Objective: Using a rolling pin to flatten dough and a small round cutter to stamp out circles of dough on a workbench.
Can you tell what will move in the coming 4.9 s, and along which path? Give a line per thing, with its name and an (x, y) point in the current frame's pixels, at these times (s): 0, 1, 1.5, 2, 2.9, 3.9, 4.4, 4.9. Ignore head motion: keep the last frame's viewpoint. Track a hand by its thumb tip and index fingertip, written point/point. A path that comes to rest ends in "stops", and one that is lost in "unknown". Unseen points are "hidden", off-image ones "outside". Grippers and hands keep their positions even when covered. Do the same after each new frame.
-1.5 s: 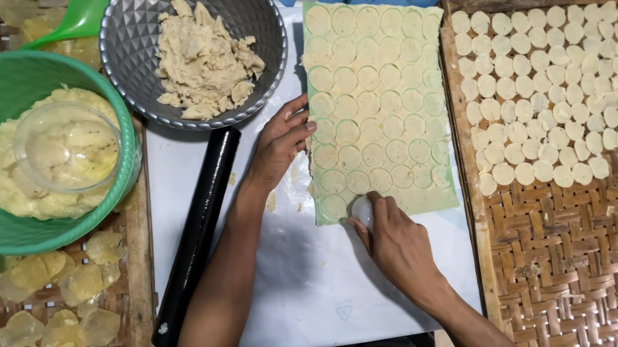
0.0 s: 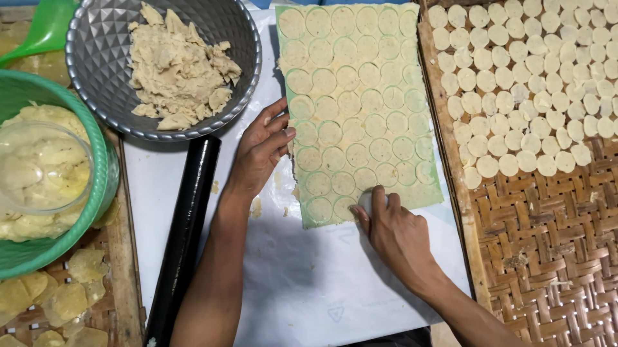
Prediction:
small round white cutter: (367, 202) (392, 195) (391, 194) (422, 192) (419, 192) (413, 191) (422, 195) (418, 219)
green sheet with flattened dough: (355, 114) (355, 114) (355, 114) (355, 114) (355, 114) (329, 114) (333, 121) (333, 121)
left hand: (293, 133)/(290, 99) (294, 131)/(290, 99) (291, 132)/(288, 98) (289, 130)/(286, 97) (291, 130)/(287, 98) (264, 112)/(256, 100) (259, 143)/(250, 124) (263, 198)/(265, 170)
right hand: (361, 208)/(380, 193) (387, 200)/(401, 185) (385, 198)/(401, 187) (415, 200)/(430, 184) (412, 199)/(426, 185) (410, 195)/(419, 181) (415, 197)/(435, 197) (410, 225)/(428, 206)

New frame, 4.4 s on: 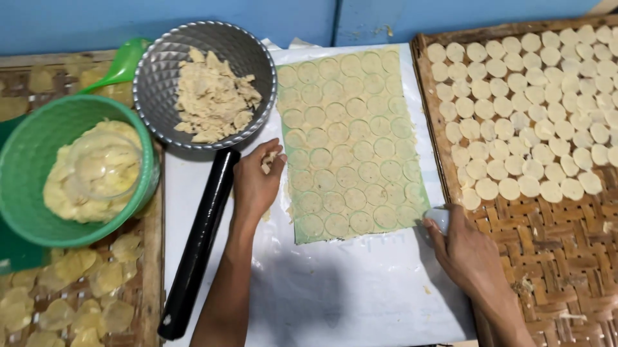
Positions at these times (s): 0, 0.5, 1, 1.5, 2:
small round white cutter: (437, 220) (430, 243) (432, 252) (427, 250) (420, 245)
left hand: (282, 160)/(277, 144) (281, 207)/(284, 183) (283, 217)/(285, 213) (284, 216)/(288, 214) (290, 217)/(287, 209)
right hand: (429, 221)/(453, 224) (421, 248)/(442, 231) (425, 260)/(443, 238) (419, 255)/(437, 236) (412, 251)/(432, 234)

